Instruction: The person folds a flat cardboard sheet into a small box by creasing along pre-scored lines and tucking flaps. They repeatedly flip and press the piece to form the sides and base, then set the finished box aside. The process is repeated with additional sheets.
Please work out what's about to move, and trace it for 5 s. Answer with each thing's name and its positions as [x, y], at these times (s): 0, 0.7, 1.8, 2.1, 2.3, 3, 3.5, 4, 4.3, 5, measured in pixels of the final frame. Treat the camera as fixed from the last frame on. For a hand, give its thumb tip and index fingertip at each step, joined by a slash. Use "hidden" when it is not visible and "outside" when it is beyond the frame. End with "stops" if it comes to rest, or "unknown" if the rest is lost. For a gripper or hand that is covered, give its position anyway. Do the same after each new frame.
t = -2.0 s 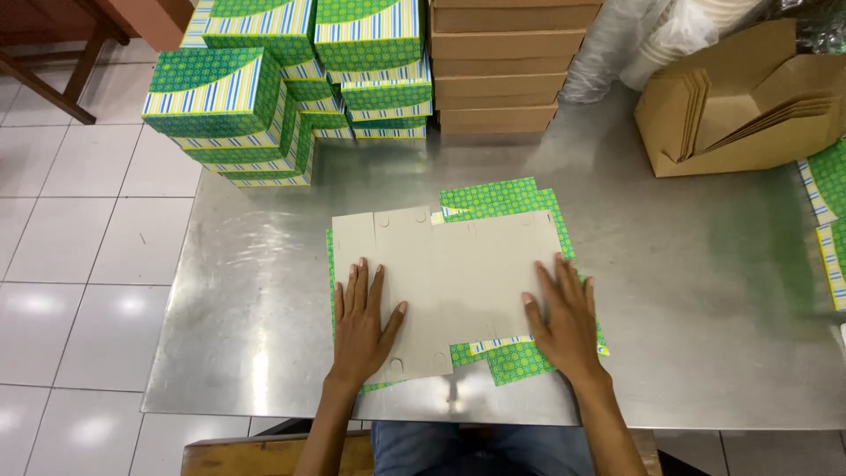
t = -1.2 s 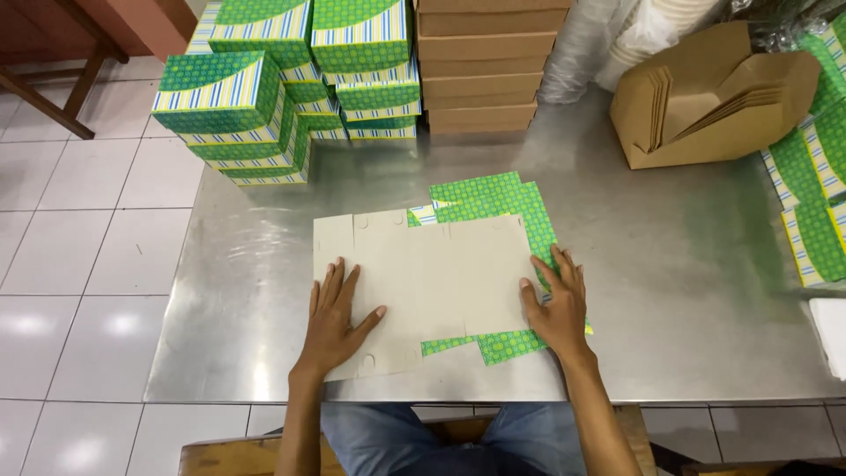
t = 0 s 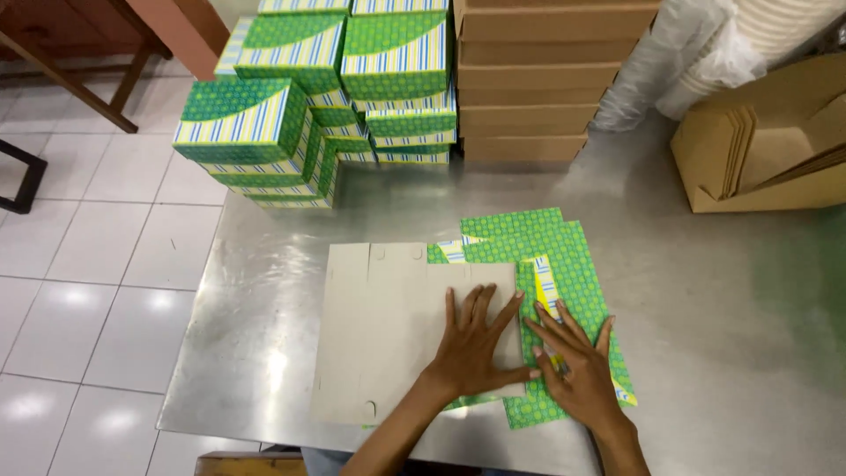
left hand: [538, 377]/[522, 295] [523, 368]/[514, 300] [516, 366]/[507, 299] [516, 360]/[508, 298] [517, 363]/[508, 298] [511, 347]/[511, 299] [511, 348]/[511, 300] [511, 348]/[509, 298] [512, 346]/[509, 297] [504, 337]/[509, 300]
right hand: [537, 352]/[525, 320] [531, 371]/[522, 333] [499, 300]/[521, 266] [502, 339]/[522, 295] [508, 367]/[526, 321] [509, 386]/[529, 339] [499, 313]/[520, 275] [505, 357]/[519, 311] [506, 405]/[522, 352] [510, 335]/[514, 299]

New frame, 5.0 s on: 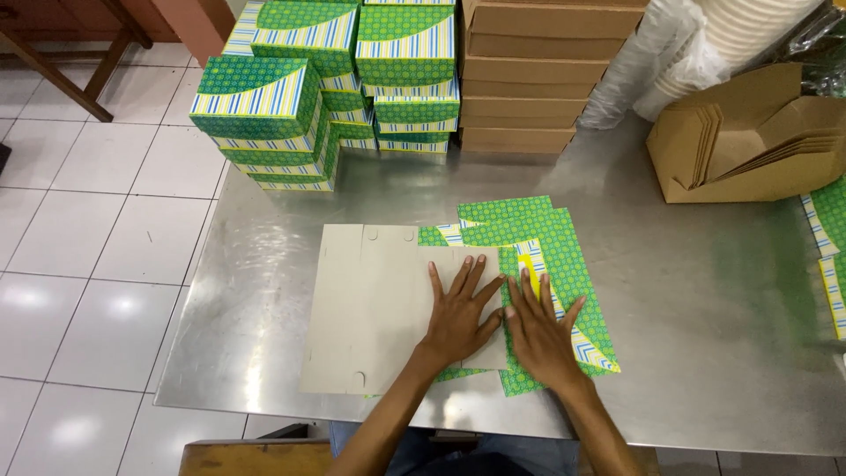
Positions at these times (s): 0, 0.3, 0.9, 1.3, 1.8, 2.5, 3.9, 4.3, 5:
green patterned cardboard box blank with gray back: [408, 308] [407, 312] [403, 323] [392, 313] [398, 308] [431, 314] [417, 320] stops
left hand: [501, 309]/[505, 275] [481, 316]/[477, 275] [373, 385]/[347, 328] [390, 385]/[372, 332] [300, 381]/[334, 321] [368, 253]/[363, 210] [506, 343]/[496, 287] [505, 337]/[496, 284] [514, 352]/[494, 286]
right hand: [508, 306]/[510, 274] [533, 332]/[496, 294] [522, 330]/[506, 317] [537, 323]/[528, 304] [540, 323]/[541, 311] [545, 294]/[545, 289] [529, 332]/[522, 311] [511, 340]/[502, 322] [500, 272]/[526, 239]

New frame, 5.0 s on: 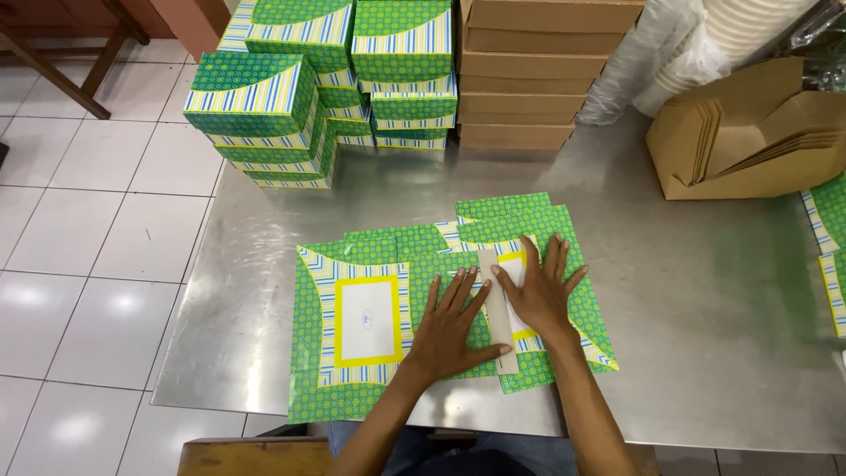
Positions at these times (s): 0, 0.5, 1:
right hand: [497, 269]/[524, 237] [505, 318]/[526, 275] [512, 341]/[530, 299]

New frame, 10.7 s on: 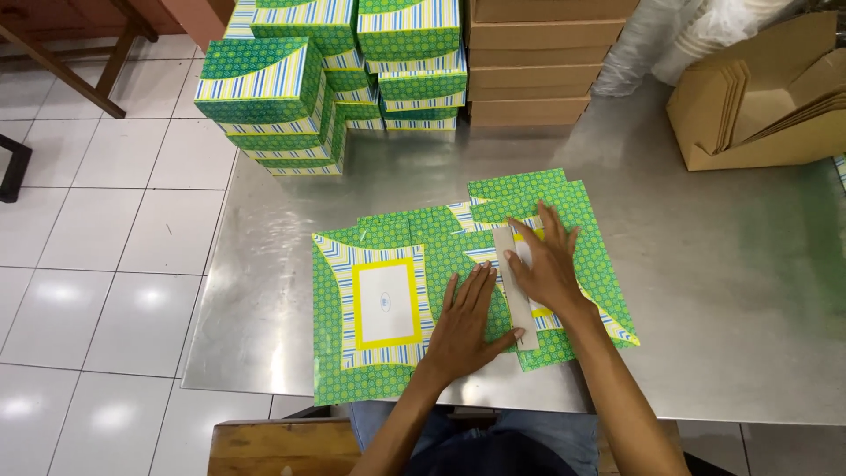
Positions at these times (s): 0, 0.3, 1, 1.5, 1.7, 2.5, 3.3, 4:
green patterned cardboard box blank with gray back: [427, 300] [425, 301] [434, 300] [444, 294] [445, 301] [470, 235] [467, 240] [472, 234]
left hand: [525, 332]/[497, 272] [525, 329]/[497, 271] [520, 336]/[501, 279] [498, 374]/[495, 360] [484, 367]/[458, 342] [521, 291]/[511, 254] [517, 303]/[510, 268] [515, 314]/[511, 270]
right hand: [508, 254]/[509, 221] [524, 282]/[506, 249] [550, 282]/[537, 284] [531, 292]/[541, 267] [535, 300]/[542, 267] [493, 326]/[479, 333] [517, 334]/[518, 324] [524, 320]/[540, 286]

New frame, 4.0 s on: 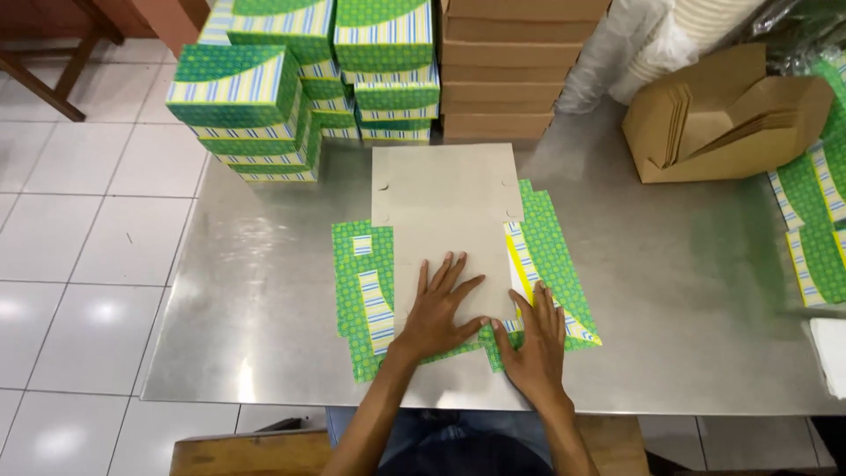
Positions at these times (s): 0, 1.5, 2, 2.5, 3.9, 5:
left hand: [488, 318]/[484, 275] [485, 312]/[483, 277] [484, 311]/[482, 276] [485, 312]/[481, 277] [413, 346]/[400, 340] [412, 339]/[395, 321]
right hand: [496, 324]/[511, 290] [491, 315]/[505, 285] [498, 328]/[501, 286] [497, 327]/[504, 285] [498, 337]/[488, 290] [457, 328]/[443, 295]

